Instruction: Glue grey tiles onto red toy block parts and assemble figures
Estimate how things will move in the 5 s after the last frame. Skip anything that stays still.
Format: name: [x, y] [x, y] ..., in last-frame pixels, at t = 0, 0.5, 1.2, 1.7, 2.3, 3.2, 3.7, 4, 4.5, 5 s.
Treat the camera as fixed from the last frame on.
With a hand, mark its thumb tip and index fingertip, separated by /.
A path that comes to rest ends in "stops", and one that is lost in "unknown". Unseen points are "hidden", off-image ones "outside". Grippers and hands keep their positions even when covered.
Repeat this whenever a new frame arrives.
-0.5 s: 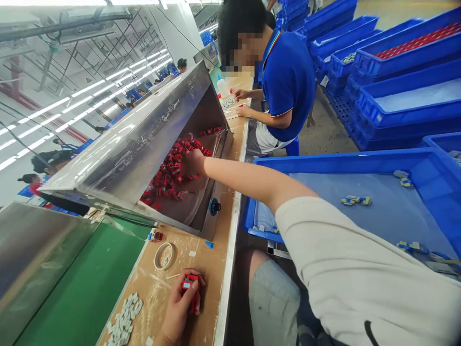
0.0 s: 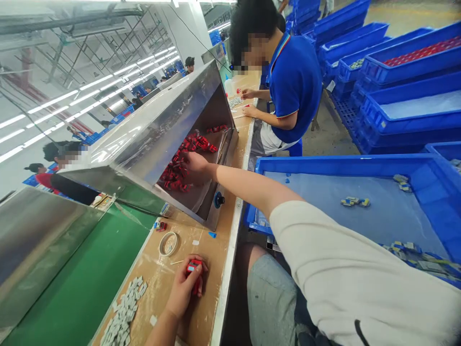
red toy block with blue and white windows: [193, 267] [150, 304] outside outside outside outside outside outside stops
red toy block with grey stripe: [198, 286] hidden hidden outside stops
left hand: [201, 264]/[202, 263] [164, 305]/[164, 289] outside outside outside outside outside outside outside outside

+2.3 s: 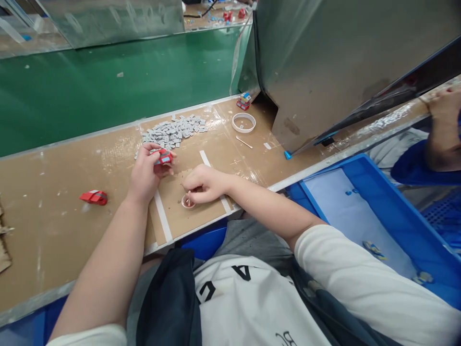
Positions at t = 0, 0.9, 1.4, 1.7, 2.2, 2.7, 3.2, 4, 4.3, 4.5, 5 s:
red toy block with blue and white windows: [164, 159] [163, 157] [177, 163] [178, 165] [178, 164] [178, 165] [178, 165] [167, 157] [159, 153] [159, 153] [154, 154]
thin glue swab: [188, 197] [190, 193] [192, 171] [189, 157] [186, 157] [186, 157] [188, 159] [187, 195] stops
left hand: [161, 147]/[159, 146] [178, 164]/[169, 146] [188, 174]/[178, 158] [189, 175]/[179, 160] [189, 175]/[180, 160] [190, 175]/[179, 160] [190, 176]/[178, 160] [180, 165]/[167, 150] [174, 160]/[157, 145] [173, 161]/[159, 147] [170, 160]/[157, 146]
right hand: [186, 194]/[198, 192] [189, 187]/[200, 189] [194, 159]/[208, 166] [192, 149]/[205, 158] [189, 151]/[202, 158] [189, 151]/[202, 158] [191, 153]/[201, 161] [186, 195]/[203, 189] [185, 144]/[194, 153] [184, 132]/[184, 128] [180, 133]/[186, 131]

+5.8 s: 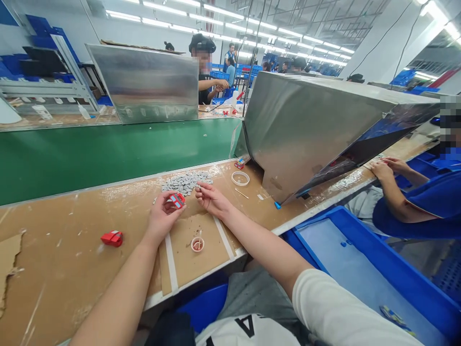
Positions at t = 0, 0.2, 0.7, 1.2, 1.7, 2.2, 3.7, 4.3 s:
red toy block with blue and white windows: [176, 201] [177, 200] [176, 201] [177, 203] [182, 203] [182, 204] stops
small grey tile: [197, 188] [201, 190] [200, 190] [192, 198] [197, 192] [197, 193] [190, 201] [189, 201]
left hand: [186, 206]/[177, 194] [186, 205]/[177, 194] [186, 205]/[176, 194] [188, 208]/[178, 196] [191, 209]/[182, 196] [191, 208]/[182, 196] [191, 211]/[181, 201] [189, 212]/[185, 201]
right hand: [198, 189]/[198, 183] [200, 189]/[200, 185] [201, 189]/[204, 188] [193, 196]/[191, 198] [195, 193]/[196, 196] [196, 191]/[197, 194] [191, 196]/[194, 203] [189, 201]/[192, 206]

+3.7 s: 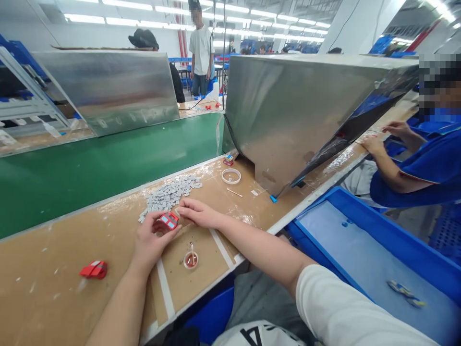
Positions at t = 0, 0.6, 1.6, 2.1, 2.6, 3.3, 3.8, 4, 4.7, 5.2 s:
left hand: [180, 223]/[168, 213] [178, 224]/[173, 212] [180, 225]/[176, 212] [177, 224]/[177, 212] [179, 225]/[177, 213] [185, 224]/[176, 211] stops
right hand: [176, 208]/[183, 213] [175, 212]/[181, 217] [177, 216]/[184, 219] [178, 216]/[186, 219] [177, 218]/[185, 220] [177, 215]/[182, 219] stops

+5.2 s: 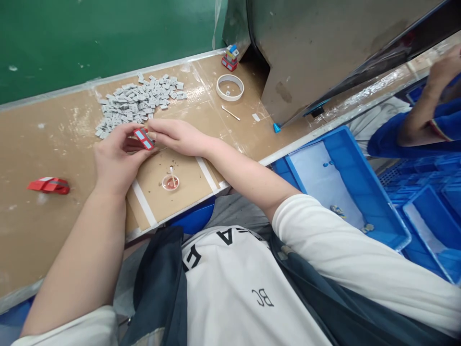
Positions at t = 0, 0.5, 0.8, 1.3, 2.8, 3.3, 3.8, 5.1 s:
red toy block with blue and white windows: [143, 138] [146, 139] [145, 137] [140, 140] [137, 133] [138, 133] [136, 133] [102, 130]
small grey tile: [151, 136] [153, 135] [151, 133] [147, 137] [144, 134] [143, 134] [142, 133] [112, 132]
left hand: [164, 149]/[145, 128] [166, 149]/[145, 129] [156, 148]/[142, 126] [149, 147]/[141, 125] [144, 140]/[140, 121] [146, 144]/[142, 123] [138, 129]/[137, 117] [94, 115]/[103, 123]
right hand: [148, 132]/[153, 141] [148, 132]/[156, 141] [147, 129]/[155, 137] [146, 138]/[155, 146] [144, 138]/[150, 143] [144, 138]/[149, 145] [143, 140]/[146, 142] [142, 140]/[163, 145]

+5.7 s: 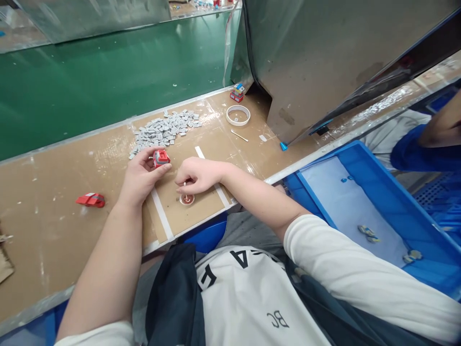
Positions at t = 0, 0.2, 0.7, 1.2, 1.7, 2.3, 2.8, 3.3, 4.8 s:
red toy block with blue and white windows: [161, 159] [166, 163] [171, 165] stops
thin glue swab: [185, 192] [186, 178] [179, 152] [175, 156] [175, 156] [174, 158] [175, 158] [184, 193] [178, 154]
left hand: [173, 165]/[165, 150] [179, 172]/[169, 155] [183, 174]/[175, 157] [183, 174]/[174, 157] [183, 174]/[173, 157] [184, 173]/[173, 157] [183, 173]/[173, 156] [182, 172]/[171, 157] [186, 173]/[174, 157]
right hand: [178, 191]/[194, 183] [173, 171]/[192, 171] [169, 146]/[186, 154] [168, 151]/[182, 160] [167, 152]/[182, 161] [168, 151]/[184, 159] [168, 149]/[184, 158] [173, 191]/[193, 185] [167, 147]/[189, 155]

